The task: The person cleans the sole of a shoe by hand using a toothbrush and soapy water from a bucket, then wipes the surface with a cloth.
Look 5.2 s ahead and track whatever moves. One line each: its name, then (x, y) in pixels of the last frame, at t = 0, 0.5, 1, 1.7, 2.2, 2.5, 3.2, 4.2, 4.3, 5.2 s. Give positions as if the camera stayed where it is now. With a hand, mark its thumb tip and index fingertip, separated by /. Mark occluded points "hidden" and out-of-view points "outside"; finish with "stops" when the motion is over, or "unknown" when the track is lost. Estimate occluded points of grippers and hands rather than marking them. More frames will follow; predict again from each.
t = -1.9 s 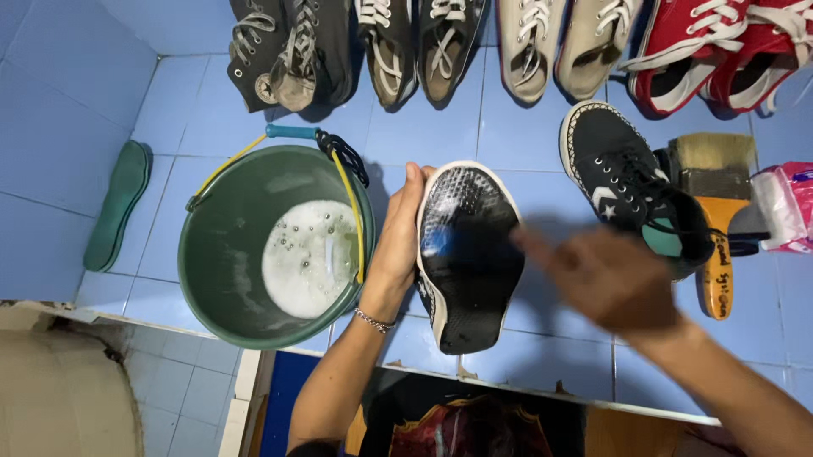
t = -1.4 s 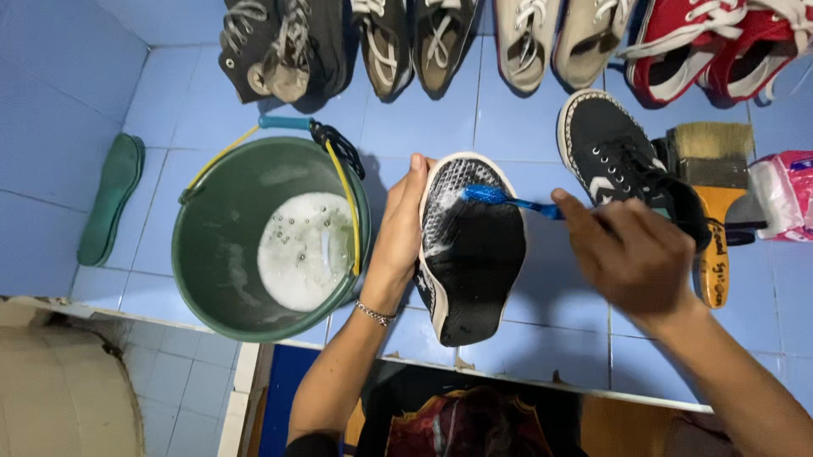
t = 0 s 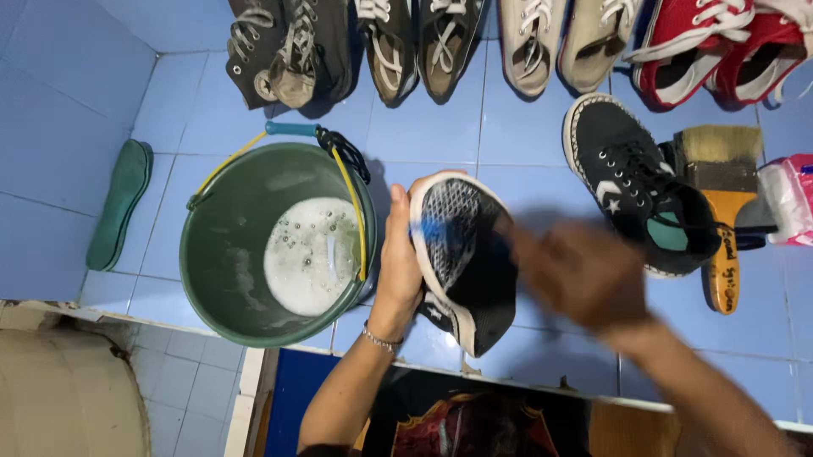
black sneaker with white-edged sole: (464, 260) (466, 262) (458, 258) (461, 261) (457, 266) (457, 265) (458, 268) stops
blue toothbrush: (480, 234) (486, 231) (516, 232) (490, 283) (509, 222) (502, 262) (522, 252) (499, 261) (472, 307) (517, 271)
left hand: (396, 187)/(460, 178) (398, 188)/(456, 179) (378, 192)/(450, 176) (378, 196)/(456, 181) (382, 220)/(453, 193) (372, 210)/(446, 189) (381, 232)/(438, 205) (370, 262)/(434, 214) (374, 261)/(434, 216) (366, 259)/(411, 211)
right hand: (522, 253)/(505, 223) (510, 213)/(517, 216) (550, 216)/(530, 203) (540, 245)/(511, 250) (549, 216)/(543, 208) (534, 250)/(540, 252) (536, 267)/(539, 255) (511, 292)/(514, 279) (492, 332)/(499, 321) (524, 298)/(525, 300)

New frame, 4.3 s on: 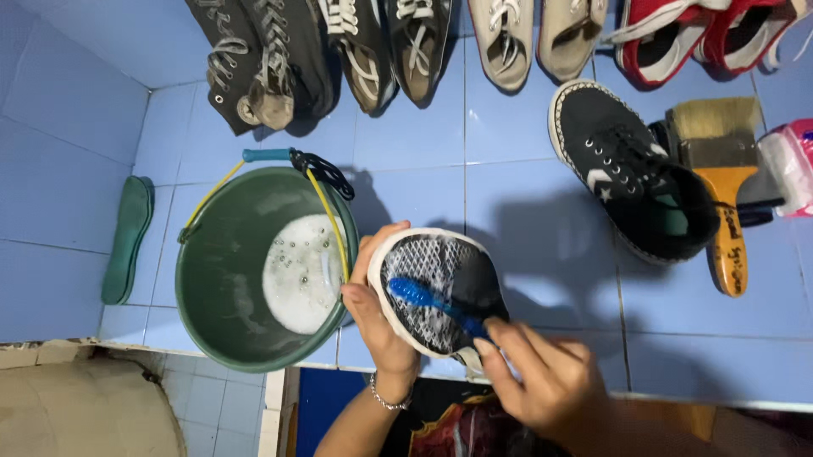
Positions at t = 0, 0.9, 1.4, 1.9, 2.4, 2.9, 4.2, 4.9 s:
blue toothbrush: (460, 319) (509, 275) (503, 299) (516, 282) (516, 272) (524, 293) (494, 243) (511, 280)
left hand: (344, 288)/(409, 232) (340, 284)/(387, 229) (343, 286)/(396, 232) (344, 288)/(390, 230) (350, 288)/(399, 232) (347, 286)/(394, 231) (348, 279)/(411, 228) (348, 273)/(400, 223)
right hand: (481, 343)/(488, 331) (518, 302)/(519, 304) (518, 321)/(523, 324) (529, 310)/(552, 340) (531, 292)/(536, 292) (540, 311)/(545, 314) (516, 270)/(522, 270) (526, 305)/(546, 336)

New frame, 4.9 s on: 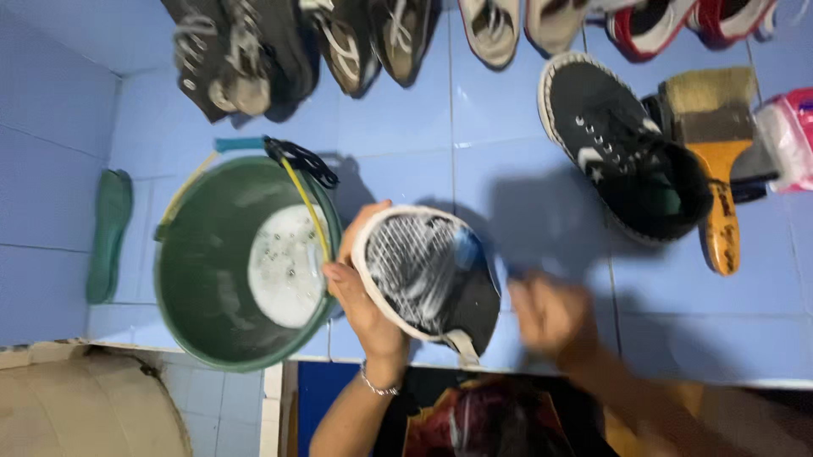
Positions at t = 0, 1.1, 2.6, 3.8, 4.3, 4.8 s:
black sneaker with white-edged sole: (427, 277) (442, 272) (459, 262) (481, 261) (483, 205) (462, 226)
blue toothbrush: (502, 264) (463, 254) (558, 204) (539, 313) (594, 124) (504, 162)
left hand: (326, 268)/(381, 211) (344, 239)/(414, 203) (407, 160)/(489, 189) (436, 149)/(518, 181) (431, 394)/(384, 253) (461, 309)/(410, 268)
right hand: (518, 288)/(539, 319) (494, 213)/(491, 198) (560, 134)/(620, 114) (512, 277)/(559, 266) (556, 141)/(562, 172) (507, 165)/(535, 197)

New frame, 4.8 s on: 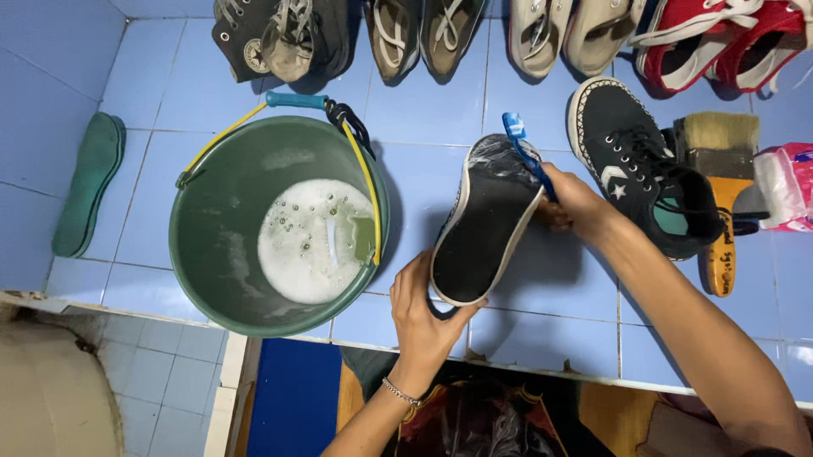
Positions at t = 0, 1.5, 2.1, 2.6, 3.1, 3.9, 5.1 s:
black sneaker with white-edged sole: (485, 220) (488, 213) (495, 217) (472, 239) stops
blue toothbrush: (533, 165) (548, 202) (560, 211) (460, 128) (296, 211) (291, 216) (373, 252)
green bucket with yellow handle: (278, 226) (278, 226) (278, 226) (278, 226) (296, 224) (281, 224) (282, 222)
left hand: (483, 297)/(436, 252) (483, 288)/(442, 268) (509, 307)/(454, 261) (285, 398)/(262, 388) (280, 359)/(280, 300) (219, 338)/(269, 303) (220, 335)/(266, 306)
right hand: (534, 169)/(558, 203) (519, 241)/(526, 242) (543, 245)/(548, 249) (508, 156)/(503, 156) (325, 188)/(322, 198) (323, 194)/(312, 199) (401, 235)/(399, 246)

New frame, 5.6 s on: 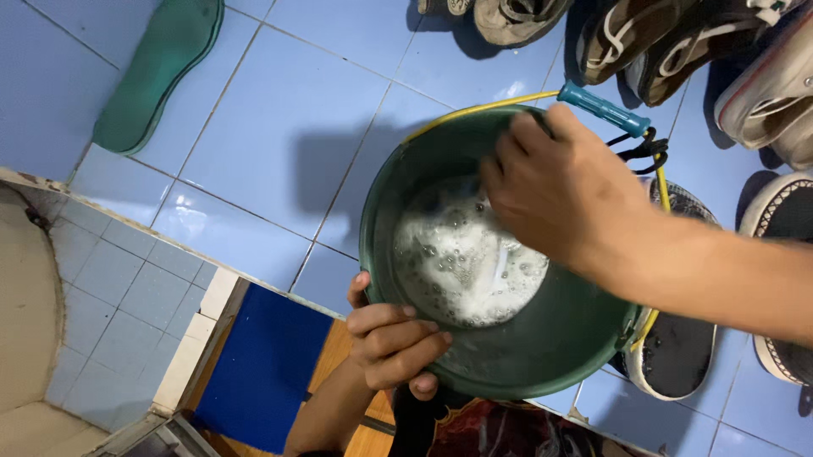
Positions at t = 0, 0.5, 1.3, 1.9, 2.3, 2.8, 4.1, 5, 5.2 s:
black sneaker with white-edged sole: (673, 336) (673, 336) (673, 336) (673, 336) (710, 303) (695, 338) (667, 318) stops
blue toothbrush: hidden hidden (475, 201) (683, 238) (749, 267) (707, 307) (682, 326) (716, 336) (718, 345)
left hand: (419, 380)/(451, 343) (414, 384)/(451, 344) (422, 384)/(449, 339) outside/(622, 384) (706, 387)/(646, 301) (649, 404)/(629, 322) (618, 392)/(602, 315) (622, 393)/(602, 314) (626, 393)/(605, 312)
right hand: (510, 178)/(527, 182) (542, 195)/(504, 200) (545, 220)/(530, 210) (759, 289)/(708, 233) (776, 305)/(751, 280) (738, 354)/(728, 310) (720, 378)/(712, 341) (716, 409)/(719, 372) (726, 401)/(733, 371)

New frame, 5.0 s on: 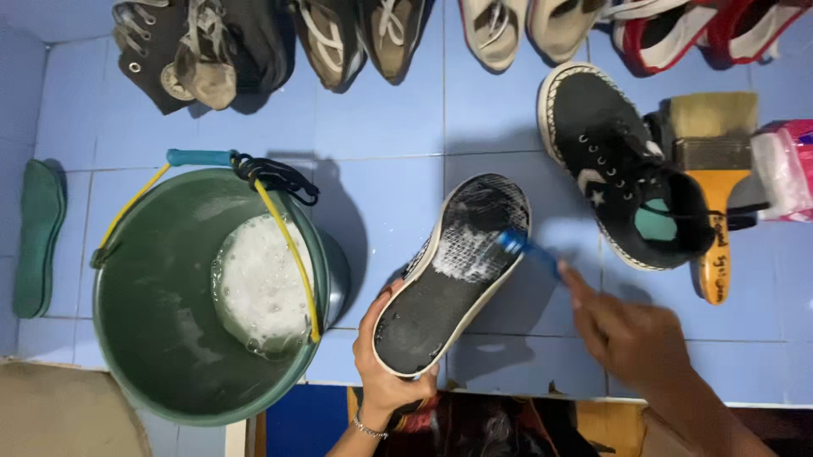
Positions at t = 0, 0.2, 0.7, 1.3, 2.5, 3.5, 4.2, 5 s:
blue toothbrush: (546, 259) (544, 269) (490, 231) (487, 188) (515, 207) (515, 229) (519, 209) (475, 231)
right hand: (571, 330)/(555, 294) (571, 320)/(559, 289) (502, 194)/(526, 203) (493, 164)/(497, 163) (517, 181)/(519, 179) (529, 192)/(544, 196) (530, 169)/(546, 170) (489, 199)/(494, 192)

